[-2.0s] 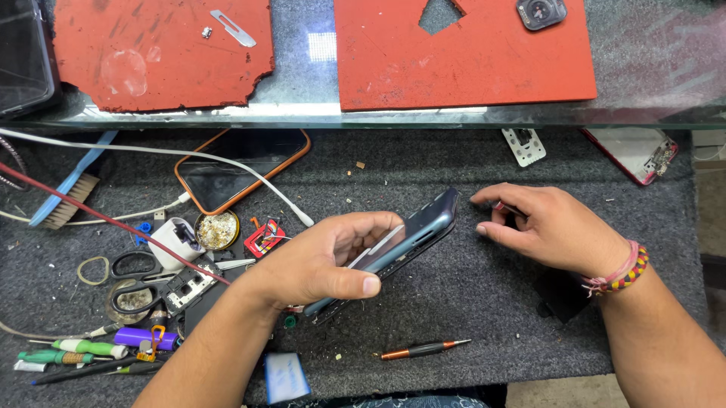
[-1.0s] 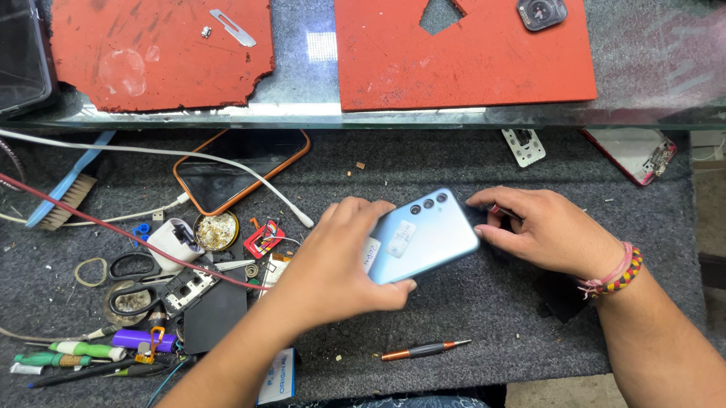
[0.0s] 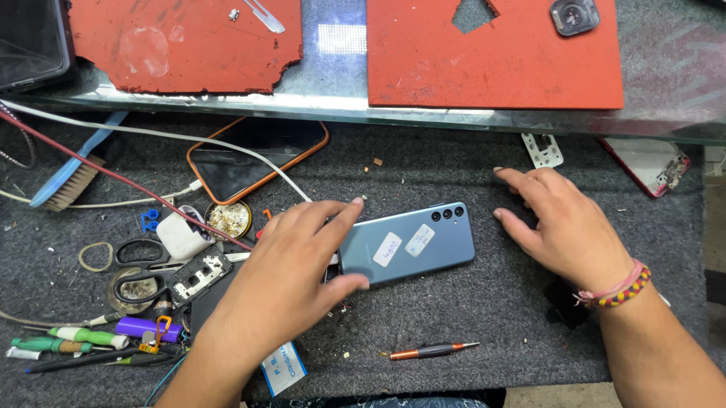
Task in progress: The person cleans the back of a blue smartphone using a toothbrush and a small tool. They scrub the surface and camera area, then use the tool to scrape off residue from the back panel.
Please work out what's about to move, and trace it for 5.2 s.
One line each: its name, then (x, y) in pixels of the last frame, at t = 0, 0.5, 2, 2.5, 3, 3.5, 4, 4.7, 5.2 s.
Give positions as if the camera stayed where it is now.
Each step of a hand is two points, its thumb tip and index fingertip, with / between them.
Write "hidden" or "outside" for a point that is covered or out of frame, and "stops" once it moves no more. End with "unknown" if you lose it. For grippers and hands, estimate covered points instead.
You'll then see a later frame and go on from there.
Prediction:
blue smartphone: (406, 244) (410, 245) (411, 253) (411, 284) (412, 296) (445, 332) (475, 381) (461, 354) (462, 352)
red charging cable: (142, 190) (131, 181) (109, 162) (203, 179) stops
left hand: (363, 284)/(357, 204) (340, 278)/(338, 248) (359, 281)/(335, 226) (371, 307)/(365, 286) (376, 317)/(372, 292) (411, 356)/(417, 328) (460, 402)/(454, 365) outside/(464, 387) (460, 403)/(460, 388)
right hand: (501, 218)/(499, 173) (440, 281)/(427, 218) (436, 287)/(425, 219) (461, 286)/(454, 261) (459, 297)/(453, 280) (500, 321)/(486, 306) (482, 402)/(477, 372) outside/(499, 384) outside/(493, 391)

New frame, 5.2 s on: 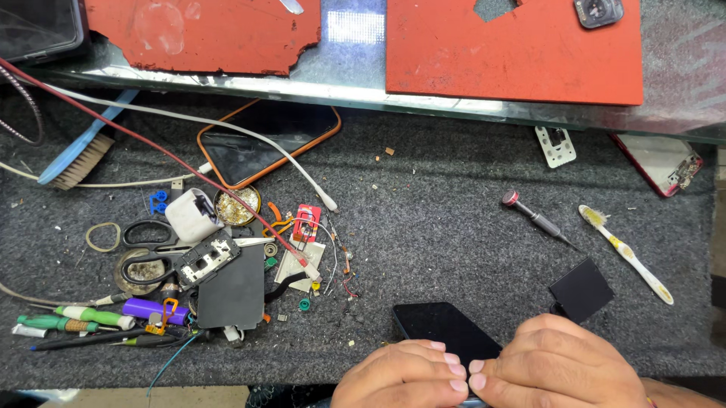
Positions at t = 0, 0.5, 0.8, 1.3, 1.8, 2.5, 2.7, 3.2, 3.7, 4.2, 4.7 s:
blue smartphone: (456, 343) (454, 344) (440, 357) (448, 347) (440, 337) (445, 328) (447, 324) (446, 325) (447, 323) (465, 348) (429, 354)
left hand: (451, 394)/(452, 380) (436, 388)/(445, 364) (431, 396)/(419, 358) (451, 382)/(440, 354) (419, 351)/(418, 324) (426, 354)/(418, 337) (441, 360)/(433, 325) (438, 351)/(434, 330) (432, 346)/(426, 325) outside/(449, 372) (376, 373)/(392, 341)
right hand: outside/(485, 382) (498, 401)/(478, 368) (478, 383)/(471, 343) (457, 372)/(463, 351) (461, 347)/(464, 325) (482, 347)/(480, 325) (477, 346)/(477, 326) (479, 352)/(479, 323) (485, 343)/(486, 320) outside/(497, 371) (450, 365)/(450, 333)

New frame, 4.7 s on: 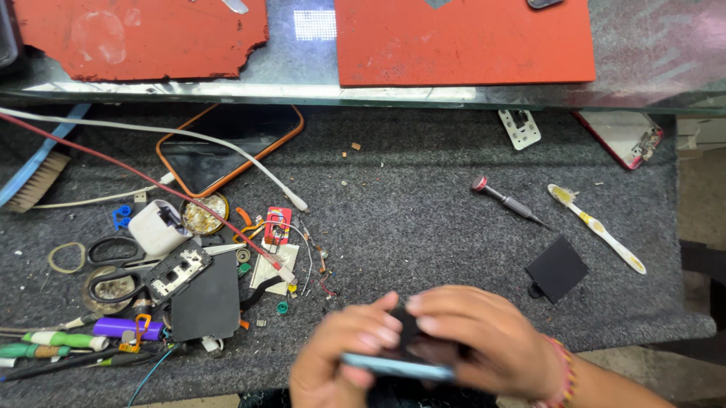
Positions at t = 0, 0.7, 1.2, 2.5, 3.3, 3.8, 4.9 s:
blue smartphone: (406, 346) (409, 249) (420, 220) (423, 274) (420, 271) (416, 271) (412, 254)
red charging cable: (153, 181) (153, 181) (103, 190) (77, 218) (79, 216) (82, 214) (104, 199)
left hand: (353, 371)/(368, 337) (331, 312)/(331, 285) (275, 299)/(285, 269) (314, 309)/(329, 283) (320, 306)/(332, 279) (322, 309)/(333, 278) (347, 278)/(352, 251)
right hand: (429, 354)/(426, 323) (470, 246)/(446, 230) (436, 267)/(442, 187) (451, 304)/(431, 245) (447, 301)/(428, 243) (445, 302)/(425, 245) (448, 270)/(438, 242)

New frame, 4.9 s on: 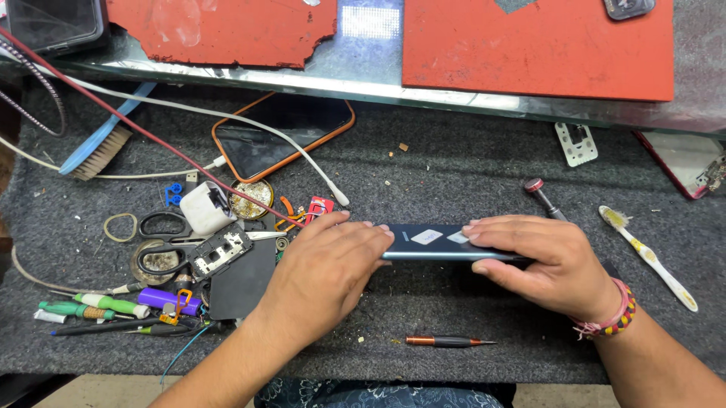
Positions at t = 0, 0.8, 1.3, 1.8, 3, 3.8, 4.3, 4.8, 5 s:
blue smartphone: (448, 243) (456, 227) (450, 213) (454, 224) (460, 214) stops
red charging cable: (181, 154) (183, 156) (177, 149) (175, 150) (192, 145) (261, 121) stops
left hand: (380, 261)/(388, 235) (375, 243)/(375, 206) (353, 223)/(367, 198) (356, 226)/(374, 210) (371, 232)/(374, 200) (319, 200)/(340, 191) outside outside (336, 44)/(326, 36)
right hand: (480, 268)/(473, 239) (496, 241)/(493, 208) (515, 201)/(504, 181) (513, 198)/(496, 188) (510, 225)/(508, 190) (474, 334)/(469, 308) (453, 352)/(453, 341) (456, 348)/(458, 339) (457, 346)/(465, 335)

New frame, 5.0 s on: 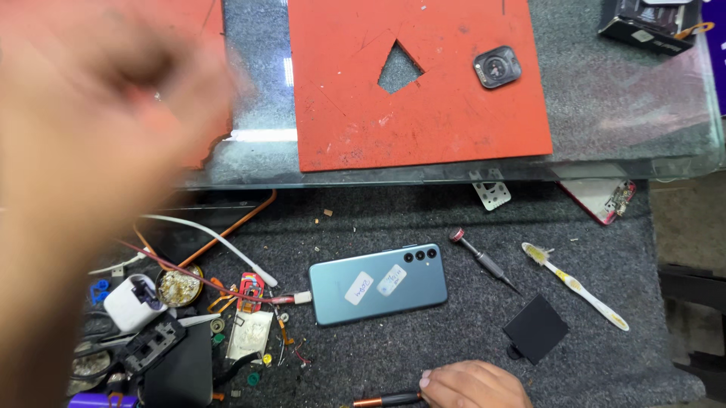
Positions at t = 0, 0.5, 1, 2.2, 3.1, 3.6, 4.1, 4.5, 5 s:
blue smartphone: (378, 284) (378, 284) (382, 263) (362, 282) (364, 281) (363, 283) (368, 283) (367, 287) (366, 291)
small SIM tray: hidden hidden (469, 319) (450, 285) hidden hidden hidden hidden hidden
left hand: (231, 128)/(222, 120) (430, 367)/(420, 361) (402, 292)/(405, 246) (408, 293)/(388, 284) (394, 309)/(400, 277) (393, 299)/(401, 274) (396, 311)/(410, 258) (393, 299)/(407, 259) (391, 306)/(407, 262)
right hand: (424, 393)/(429, 380) (439, 367)/(439, 348) (472, 328)/(482, 310) (460, 291)/(458, 284) (448, 307)/(434, 286) (455, 318)/(451, 304) (452, 313)/(445, 288) (431, 295)/(422, 255) (430, 299)/(423, 268)

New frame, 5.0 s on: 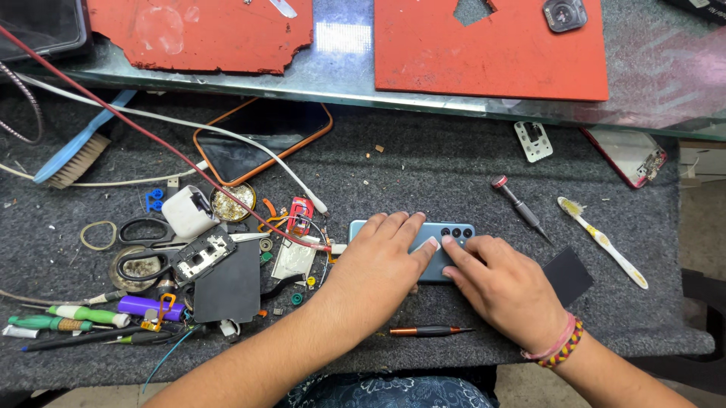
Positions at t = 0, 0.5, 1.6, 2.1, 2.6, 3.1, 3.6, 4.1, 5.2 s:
blue smartphone: (413, 252) (412, 252) (410, 255) (408, 253) (399, 249) (383, 312) (390, 335) (420, 344) (387, 270)
left hand: (411, 280)/(430, 239) (414, 274)/(431, 242) (412, 276)/(428, 243) (411, 287)/(434, 236) (401, 267)/(402, 236) (395, 327)/(408, 289) (404, 353)/(416, 323) (398, 357)/(409, 341) (410, 287)/(419, 262)
right hand: (449, 276)/(445, 245) (447, 286)/(473, 286) (445, 291)/(472, 278) (451, 304)/(468, 297) (445, 368)/(446, 362) (458, 375)/(442, 335) (475, 376)/(462, 356) (449, 346)/(446, 323) (474, 326)/(465, 308)

